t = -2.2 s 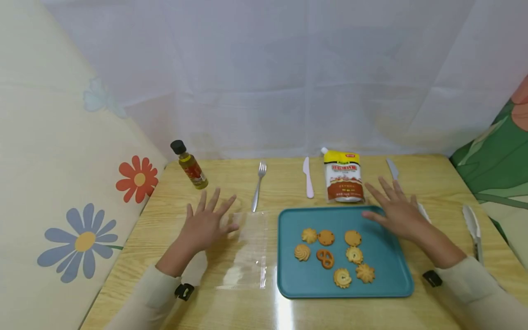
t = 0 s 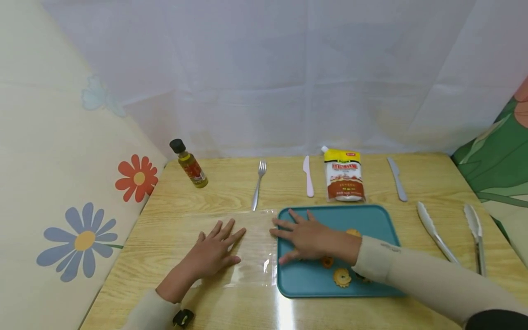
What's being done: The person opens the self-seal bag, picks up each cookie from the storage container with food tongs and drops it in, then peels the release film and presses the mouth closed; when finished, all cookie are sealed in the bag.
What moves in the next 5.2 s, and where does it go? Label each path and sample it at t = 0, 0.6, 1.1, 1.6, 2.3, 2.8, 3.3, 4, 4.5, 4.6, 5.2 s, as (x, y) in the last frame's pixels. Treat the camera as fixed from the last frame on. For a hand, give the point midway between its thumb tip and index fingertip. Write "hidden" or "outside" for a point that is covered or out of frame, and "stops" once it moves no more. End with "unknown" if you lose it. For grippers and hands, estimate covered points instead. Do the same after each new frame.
left hand: (227, 241) (226, 240) (209, 241) (209, 240) (206, 238) (204, 234) (202, 233) (195, 226) (196, 230) stops

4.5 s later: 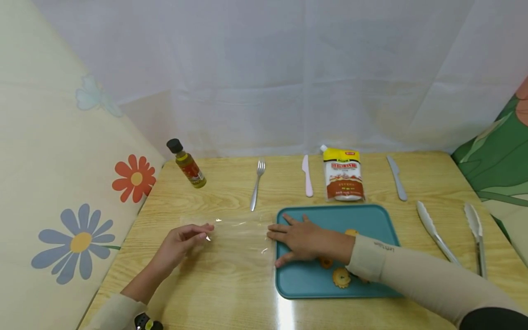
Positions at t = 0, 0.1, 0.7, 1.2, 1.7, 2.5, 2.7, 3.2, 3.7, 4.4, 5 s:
right hand: (253, 246) (254, 246) (270, 240) unknown

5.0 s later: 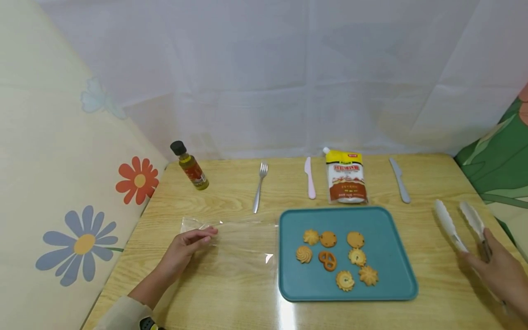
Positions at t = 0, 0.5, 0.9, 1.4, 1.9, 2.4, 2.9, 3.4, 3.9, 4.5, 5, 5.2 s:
white-tipped metal food tongs: (476, 247) (465, 238) (444, 238) (414, 245) (384, 243) (364, 242) (354, 239) (350, 239) (350, 238) (340, 234) (322, 234) (314, 235)
golden flower-shaped cookie: (311, 237) (311, 237) (311, 237) (311, 237) (311, 237) (311, 237) (311, 237) (311, 236) (310, 235) (300, 232) (283, 234) (275, 236)
right hand: (455, 233) (440, 227) (417, 233) (390, 241) (361, 239) (339, 238) (329, 236) (325, 236) (325, 234) (315, 231) (298, 232) (291, 233)

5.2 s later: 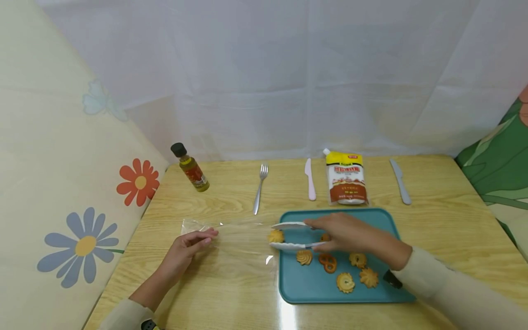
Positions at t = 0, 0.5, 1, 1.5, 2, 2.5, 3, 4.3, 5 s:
white-tipped metal food tongs: (314, 237) (294, 237) (281, 237) (276, 239) (276, 237) (287, 236) (302, 237) (338, 256) (340, 257)
golden flower-shaped cookie: (276, 237) (257, 240) (246, 241) (241, 243) stops
right hand: (291, 234) (270, 235) (257, 235) (253, 236) (254, 235) (264, 233) (279, 235) (315, 253) (317, 255)

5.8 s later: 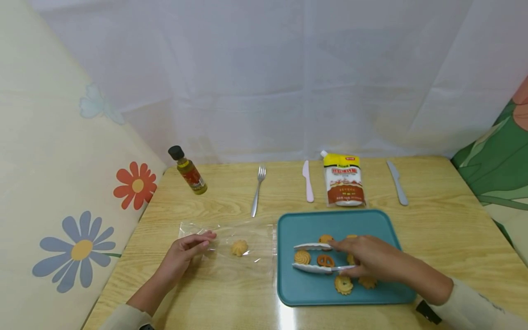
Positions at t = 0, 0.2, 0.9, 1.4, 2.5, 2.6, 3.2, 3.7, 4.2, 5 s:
white-tipped metal food tongs: (337, 258) (337, 259) (337, 256) (332, 250) (306, 236) (303, 236) (288, 236) (277, 235) stops
round swirl cookie: (302, 258) (302, 257) (301, 254) (297, 250) (270, 239) (268, 238) (253, 240) (243, 240) stops
right hand: (314, 256) (314, 256) (314, 255) (309, 249) (282, 235) (279, 235) (264, 235) (254, 234) stops

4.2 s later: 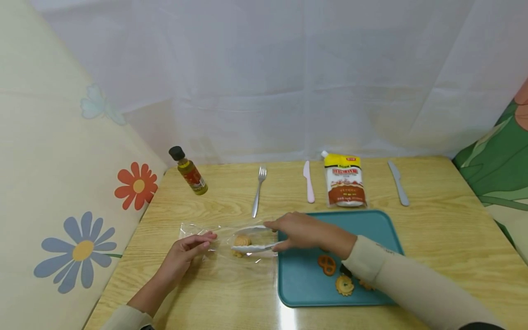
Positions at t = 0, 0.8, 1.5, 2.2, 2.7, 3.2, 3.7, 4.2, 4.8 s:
white-tipped metal food tongs: (275, 237) (277, 237) (292, 242) (319, 246) (339, 245) (357, 244) (360, 247) stops
right hand: (251, 236) (254, 235) (271, 239) (297, 244) (316, 244) (332, 242) (336, 246) stops

